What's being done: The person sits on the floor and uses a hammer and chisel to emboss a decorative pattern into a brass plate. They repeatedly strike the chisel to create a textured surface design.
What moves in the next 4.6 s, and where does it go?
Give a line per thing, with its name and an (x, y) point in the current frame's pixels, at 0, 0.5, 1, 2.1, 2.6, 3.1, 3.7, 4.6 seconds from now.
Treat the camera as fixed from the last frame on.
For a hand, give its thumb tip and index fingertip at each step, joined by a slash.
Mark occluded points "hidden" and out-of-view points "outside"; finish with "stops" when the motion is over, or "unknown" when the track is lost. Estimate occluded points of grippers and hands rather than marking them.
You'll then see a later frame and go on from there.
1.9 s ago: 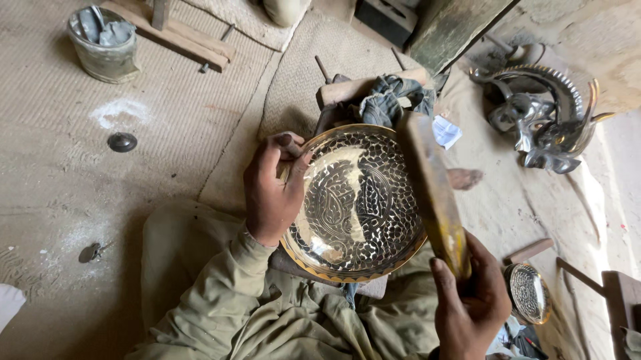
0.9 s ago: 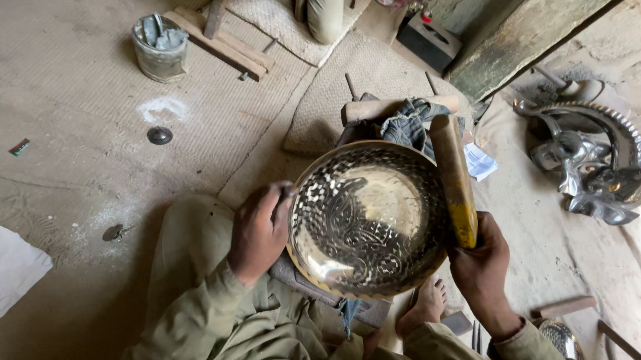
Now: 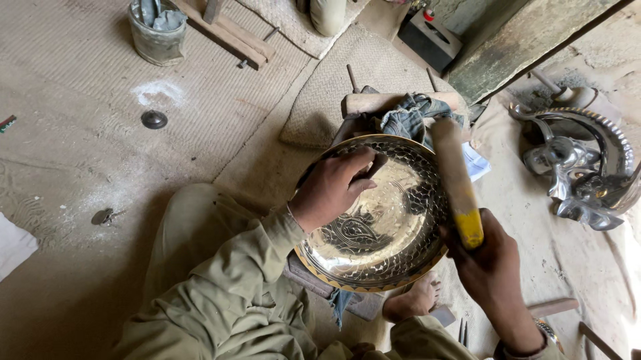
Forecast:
wooden mallet stick with yellow handle: (458, 183) (415, 164) (410, 160) (408, 163) (410, 156) (402, 162) stops
right hand: (442, 232)/(452, 220) (448, 212)/(460, 197) (457, 207)/(460, 193) (450, 211)/(454, 187) (444, 212)/(454, 195) (443, 214)/(450, 195) (443, 207)/(450, 195) (441, 215)/(450, 204)

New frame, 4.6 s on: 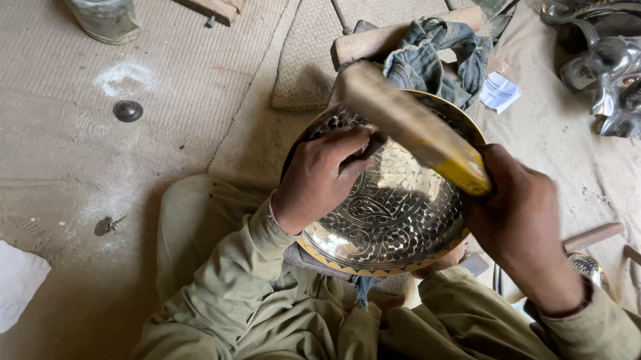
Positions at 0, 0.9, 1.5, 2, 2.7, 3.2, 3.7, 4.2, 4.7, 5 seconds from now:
engraved brass plate: (383, 183) (383, 183) (383, 183) (383, 183) (383, 183) (383, 183) (383, 183) (383, 183) (383, 183) (372, 193)
wooden mallet stick with yellow handle: (416, 129) (412, 129) (430, 116) (407, 135) (428, 124) (404, 136) (408, 140) (419, 130) (444, 118) (450, 120)
small steel chisel: (372, 146) (369, 145) (370, 144) (365, 150) (369, 147) (363, 151) (364, 153) (369, 147) (322, 144) (254, 189)
left hand: (375, 163)/(372, 138) (371, 163)/(373, 133) (370, 165)/(370, 137) (370, 164)/(370, 136) (368, 166)/(370, 138) (367, 166)/(365, 140) (366, 167)/(367, 139) (366, 169)/(369, 145) (335, 153)/(329, 136) (267, 194)/(262, 178)
right hand: (467, 187)/(477, 174) (464, 183)/(473, 167) (454, 178)/(469, 172) (462, 187)/(467, 162) (449, 184)/(461, 170) (461, 192)/(470, 175) (459, 193)/(466, 174) (457, 184)/(468, 172) (465, 176)/(481, 168) (454, 183)/(468, 173)

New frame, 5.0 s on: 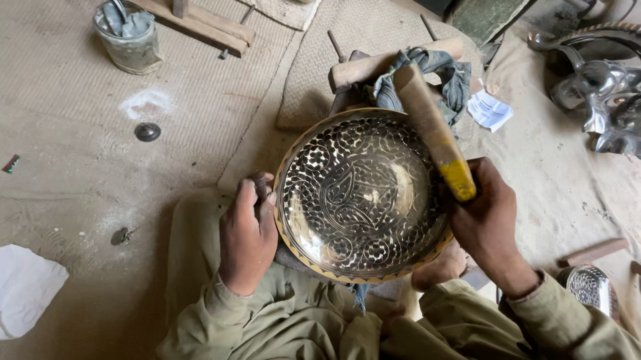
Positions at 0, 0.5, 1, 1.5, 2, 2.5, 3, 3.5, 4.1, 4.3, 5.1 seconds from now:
engraved brass plate: (365, 195) (381, 195) stops
wooden mallet stick with yellow handle: (435, 132) (480, 176) (473, 147) (461, 133) (439, 148) (447, 146) (460, 138) (434, 143) (441, 142) (438, 144) (430, 144)
small steel chisel: (260, 188) (306, 165) (382, 156) (395, 152) (396, 154) (395, 151) (393, 153) (391, 153) stops
left hand: (271, 193)/(268, 179) (301, 166)/(305, 151) (387, 172)/(389, 151) (392, 171)/(406, 142) (393, 174)/(407, 146) (385, 174)/(398, 147) (387, 170)/(397, 137) (387, 168)/(399, 145) (387, 169)/(399, 142) (386, 170)/(397, 143) (382, 165)/(394, 139)
right hand: (440, 188)/(452, 179) (467, 220)/(480, 211) (459, 208)/(466, 193) (462, 191)/(481, 184) (461, 198)/(473, 187) (463, 196)/(475, 183) (456, 189)/(466, 180) (453, 194)/(469, 187) (457, 193)/(469, 183) (456, 194)/(469, 182) (462, 197)/(473, 192)

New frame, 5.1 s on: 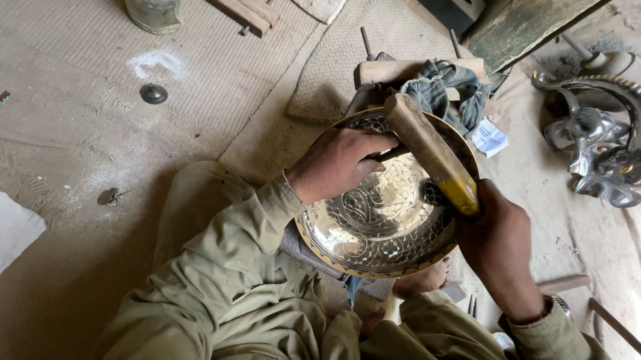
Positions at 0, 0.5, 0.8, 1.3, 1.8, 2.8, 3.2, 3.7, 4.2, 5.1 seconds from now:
wooden mallet stick with yellow handle: (433, 153) (459, 149) (451, 145) (438, 153) (449, 150) (421, 143) (454, 132) (429, 151) (437, 154) (471, 146)
small steel chisel: (393, 153) (392, 149) (394, 150) (390, 150) (360, 144) (364, 142) (366, 141) (367, 144) stops
left hand: (384, 167)/(401, 143) (383, 165)/(399, 140) (384, 162)/(405, 140) (378, 164)/(395, 144) (364, 166)/(360, 138) (364, 160)/(362, 132) (366, 162)/(365, 135) (369, 161)/(369, 141) (366, 160)/(370, 140) (366, 160)/(372, 132)
right hand: (455, 209)/(467, 206) (452, 194)/(462, 189) (451, 199)/(466, 194) (450, 200)/(462, 195) (438, 205)/(445, 187) (457, 190)/(465, 173) (455, 185)/(471, 174) (465, 194)/(472, 180) (463, 194)/(473, 173) (480, 185)/(492, 184)

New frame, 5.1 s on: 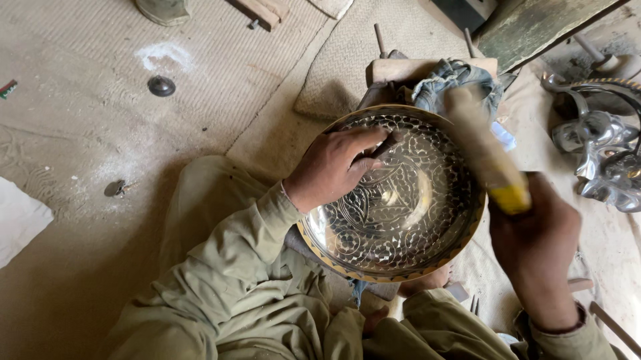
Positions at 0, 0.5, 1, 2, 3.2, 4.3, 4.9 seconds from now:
engraved brass plate: (391, 193) (391, 193) (387, 202) (381, 191) (373, 196) (379, 176) (379, 176)
wooden mallet stick with yellow handle: (486, 150) (485, 171) (486, 177) (623, 258) (462, 279) (435, 254) (413, 241)
small steel chisel: (384, 146) (361, 140) (308, 137) (294, 214) (276, 167) (417, 215) (408, 210)
left hand: (379, 161)/(386, 132) (377, 162)/(375, 138) (311, 152)/(312, 138) (300, 226)/(304, 209) (290, 175)/(289, 162) (404, 226)/(427, 216) (400, 227)/(419, 212)
right hand: (494, 189)/(506, 189) (484, 211)/(500, 200) (459, 232)/(469, 209) (579, 266)/(607, 286) (410, 254)/(419, 257) (408, 294)/(427, 279) (397, 290)/(420, 275)

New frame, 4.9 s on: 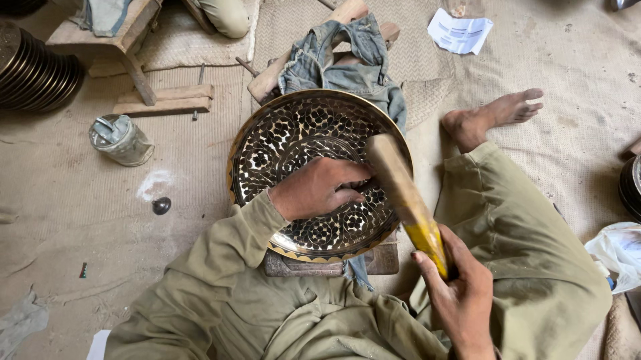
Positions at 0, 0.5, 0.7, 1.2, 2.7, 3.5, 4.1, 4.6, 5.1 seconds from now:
wooden mallet stick with yellow handle: (407, 203) (417, 199) (418, 197) (469, 214) (433, 200) (447, 205) (452, 200) (438, 200) (421, 197)
right hand: (418, 258)/(436, 230) (425, 251)/(446, 226) (424, 253)/(447, 228) (449, 246)/(460, 228) (425, 249)/(445, 225) (421, 250)/(444, 229) (409, 230)/(424, 218) (425, 231)/(438, 224) (434, 234)/(441, 217)

